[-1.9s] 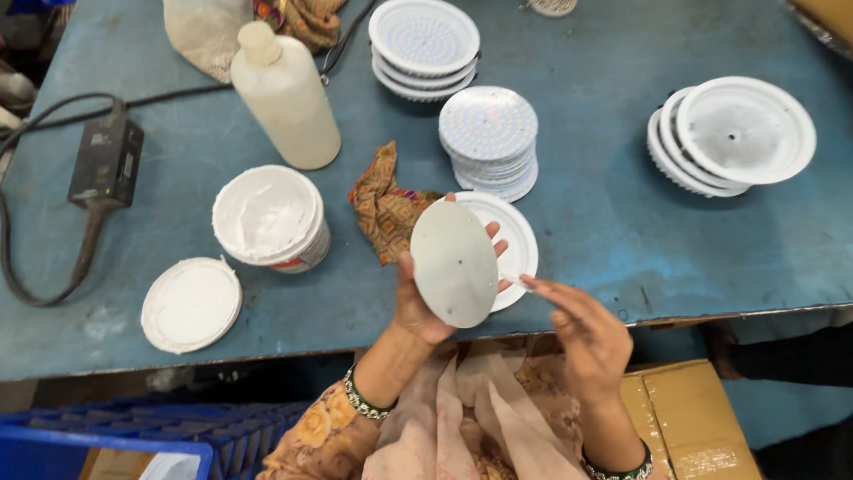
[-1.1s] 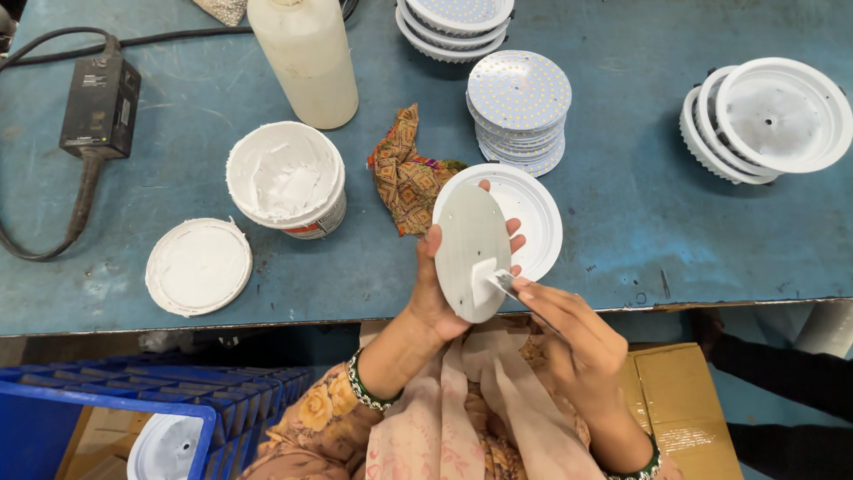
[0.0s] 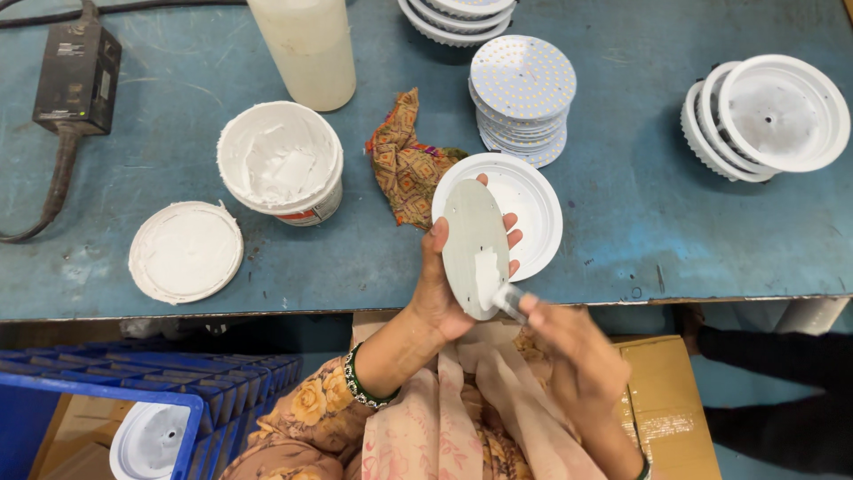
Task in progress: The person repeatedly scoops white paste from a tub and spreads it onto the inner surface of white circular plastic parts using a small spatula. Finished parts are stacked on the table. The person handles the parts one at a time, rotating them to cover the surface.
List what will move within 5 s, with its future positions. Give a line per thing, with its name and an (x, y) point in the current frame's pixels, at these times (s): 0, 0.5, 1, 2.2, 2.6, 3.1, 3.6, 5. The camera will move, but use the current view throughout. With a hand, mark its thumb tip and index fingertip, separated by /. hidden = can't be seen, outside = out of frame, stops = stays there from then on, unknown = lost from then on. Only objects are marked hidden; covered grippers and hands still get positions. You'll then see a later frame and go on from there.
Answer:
small metal spatula: (512, 300) (499, 309) (486, 310) (272, 162) (299, 180) (310, 169) (368, 234) (443, 227)
round LED board with metal back: (475, 249) (466, 244) (457, 237) (332, 302) (320, 284) (338, 285) (379, 274) (401, 270)
left hand: (437, 223)/(477, 183) (419, 213)/(467, 180) (397, 207)/(455, 177) (253, 302)/(351, 225) (242, 277)/(341, 224) (255, 268)/(348, 219) (302, 273)/(383, 204) (391, 348)/(387, 188)
right hand: (557, 321)/(534, 305) (533, 334)/(521, 314) (517, 334)/(505, 323) (297, 162)/(278, 157) (304, 173)/(300, 169) (332, 156)/(316, 152) (427, 255)/(384, 230) (468, 228)/(459, 208)

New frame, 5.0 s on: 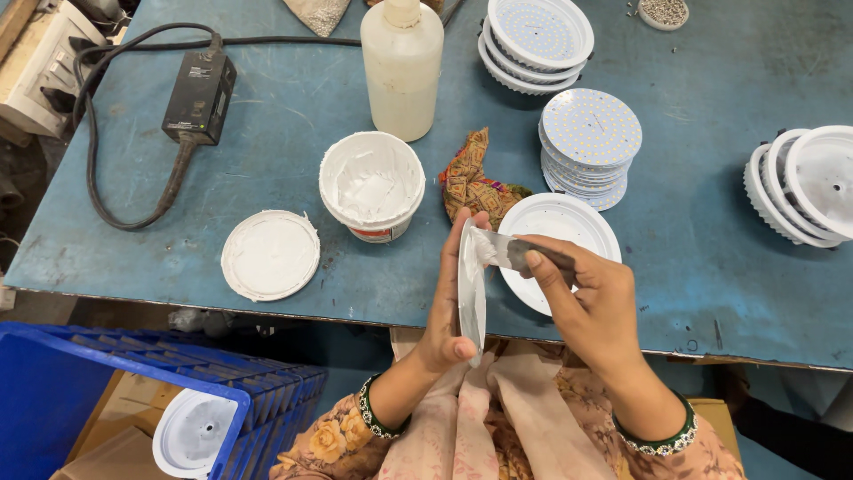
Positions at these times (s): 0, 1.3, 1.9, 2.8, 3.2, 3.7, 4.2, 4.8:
small metal spatula: (509, 252) (472, 282) (462, 337) (537, 272) (544, 254) (519, 278) (504, 265) (507, 239)
round LED board with metal back: (472, 287) (466, 277) (454, 265) (473, 277) (502, 275) (491, 272) (469, 261) (476, 269)
left hand: (467, 352)/(458, 214) (440, 299)/(458, 217) (402, 253)/(462, 217) (416, 245)/(491, 217) (486, 309)/(506, 199) (475, 298)/(492, 198) (422, 233)/(478, 193) (433, 243)/(491, 200)
right hand: (533, 255)/(524, 237) (504, 308)/(491, 283) (509, 358)/(494, 340) (577, 284)/(568, 272) (562, 265)/(562, 245) (538, 292)/(531, 272) (540, 291)/(522, 272) (547, 262)/(536, 245)

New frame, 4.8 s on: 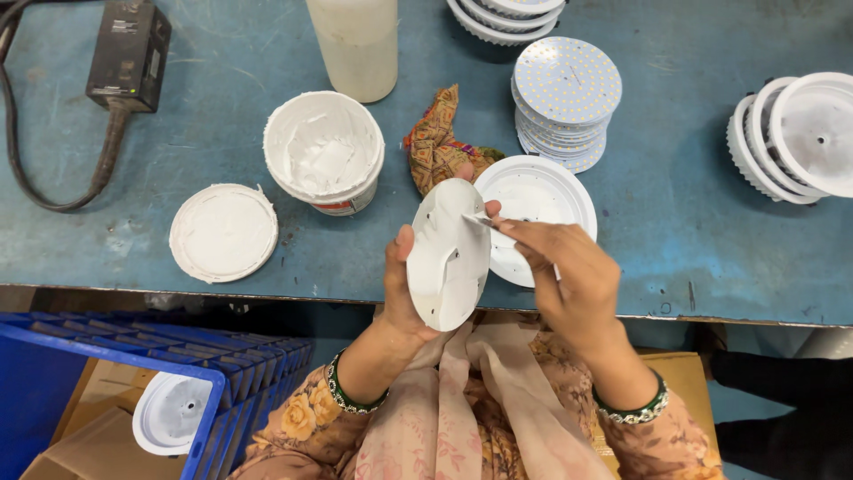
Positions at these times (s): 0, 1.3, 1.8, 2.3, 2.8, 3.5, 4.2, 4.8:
small metal spatula: (482, 220) (482, 287) (461, 286) (483, 243) (461, 279) (466, 305) (475, 288) (632, 280)
round LED board with metal back: (449, 255) (456, 267) (452, 270) (459, 280) (454, 277) (451, 260) (459, 276) (541, 218)
left hand: (398, 230)/(465, 175) (416, 266)/(452, 180) (405, 261)/(449, 179) (418, 280)/(461, 185) (418, 274)/(454, 186) (386, 220)/(456, 183) (427, 285)/(455, 179) (568, 245)/(556, 146)
right hand: (526, 243)/(514, 226) (527, 314)/(519, 293) (507, 313)/(494, 297) (524, 262)/(513, 240) (517, 303)/(500, 283) (517, 324)/(491, 315) (521, 315)/(507, 298) (668, 297)/(665, 279)

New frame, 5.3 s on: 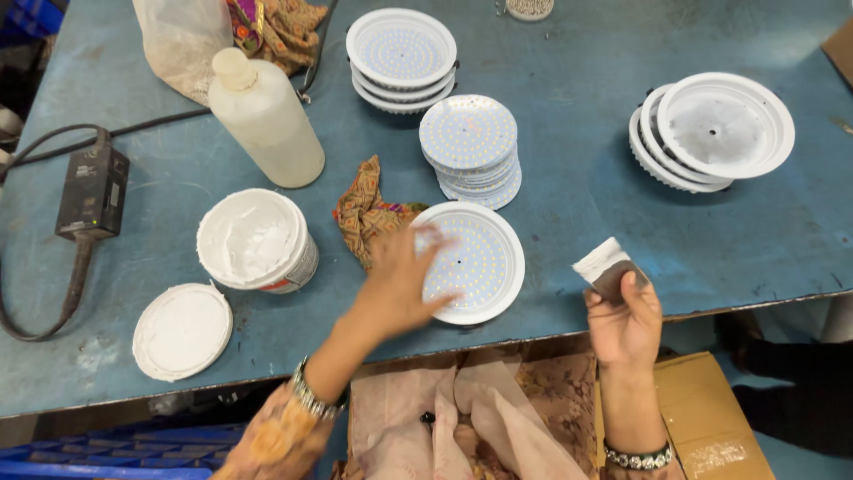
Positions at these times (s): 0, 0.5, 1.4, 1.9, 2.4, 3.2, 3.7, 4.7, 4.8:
small metal spatula: (608, 269) (604, 240) (597, 255) (661, 315) (507, 272) (462, 266) (465, 256) (478, 284) (482, 298)
round LED board with metal back: (461, 263) (469, 225) (397, 44) (397, 44) (397, 44) hidden hidden hidden hidden
white round plastic housing: (462, 263) (468, 228) (396, 56) (396, 56) (396, 56) (396, 56) hidden hidden hidden
white round plastic housing: (724, 125) (724, 125) (678, 125) (611, 188) (462, 286) (477, 301) stops
left hand: (455, 302)/(450, 247) (435, 288)/(450, 274) (617, 177)/(643, 141) (589, 233)/(596, 228) (450, 356)/(454, 322) (428, 278)/(432, 256) (422, 282)/(428, 260) stops
right hand: (634, 275)/(625, 265) (621, 243)/(618, 239) (615, 264)/(611, 253) (679, 329)/(677, 315) (523, 284)/(521, 266) (484, 283)/(468, 262) (486, 280)/(469, 257) (495, 308)/(472, 289) (493, 342)/(475, 309)

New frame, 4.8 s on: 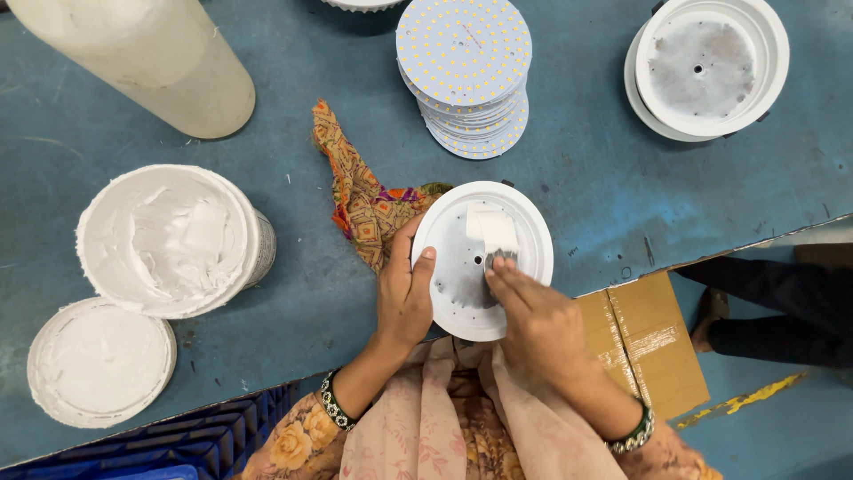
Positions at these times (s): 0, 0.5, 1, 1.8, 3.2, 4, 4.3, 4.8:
small metal spatula: (501, 259) (484, 222) (506, 261) (486, 287) (459, 262) (481, 295) (561, 239) (552, 238)
white round plastic housing: (481, 260) (481, 257) (479, 255) (478, 252) (474, 248) (471, 248) (476, 234) (483, 230)
orange patterned cloth rag: (372, 203) (372, 203) (372, 203) (372, 203) (372, 203) (372, 203) (334, 248) (363, 145)
left hand: (426, 249)/(425, 218) (426, 246)/(423, 216) (423, 247)/(420, 217) (420, 243)/(417, 212) (410, 237)/(413, 208) (407, 235)/(412, 208) (438, 280)/(419, 257) (444, 187)/(432, 172)
right hand: (518, 309)/(495, 273) (525, 241)/(495, 226) (540, 291)/(511, 263) (513, 326)/(491, 294) (493, 290)/(459, 271) (521, 320)/(485, 302) (582, 249)/(574, 230) (575, 238)/(561, 225)

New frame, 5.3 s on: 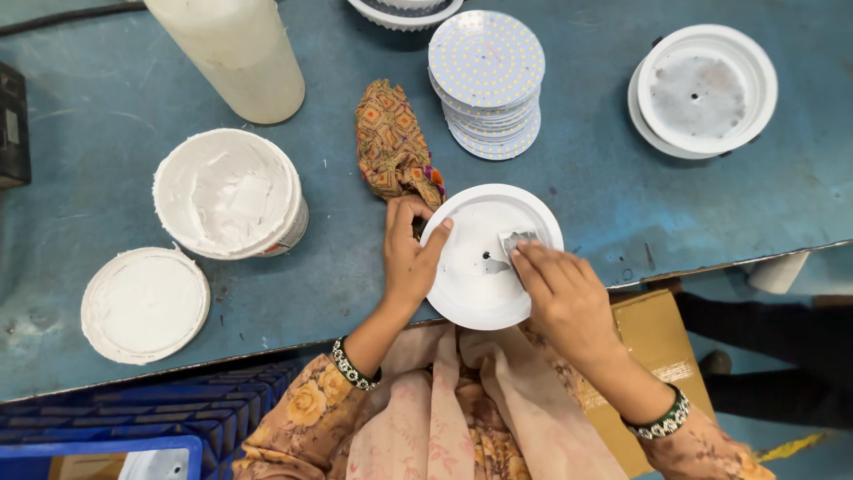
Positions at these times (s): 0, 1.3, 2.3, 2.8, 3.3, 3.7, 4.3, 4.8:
small metal spatula: (520, 244) (488, 291) (552, 259) (527, 245) (223, 218) (223, 201) (223, 180) (242, 159)
left hand: (447, 221)/(431, 219) (440, 216)/(423, 201) (299, 429)/(294, 399) (289, 435)/(283, 428) (292, 316)/(304, 313) (311, 288)/(275, 260) (285, 284)/(276, 261) (295, 288)/(284, 264)
right hand: (539, 281)/(521, 249) (506, 330)/(491, 291) (576, 274)/(570, 257) (550, 256)/(543, 240) (274, 219)/(230, 213) (234, 217)/(213, 219) (250, 166)/(226, 160) (265, 149)/(245, 139)

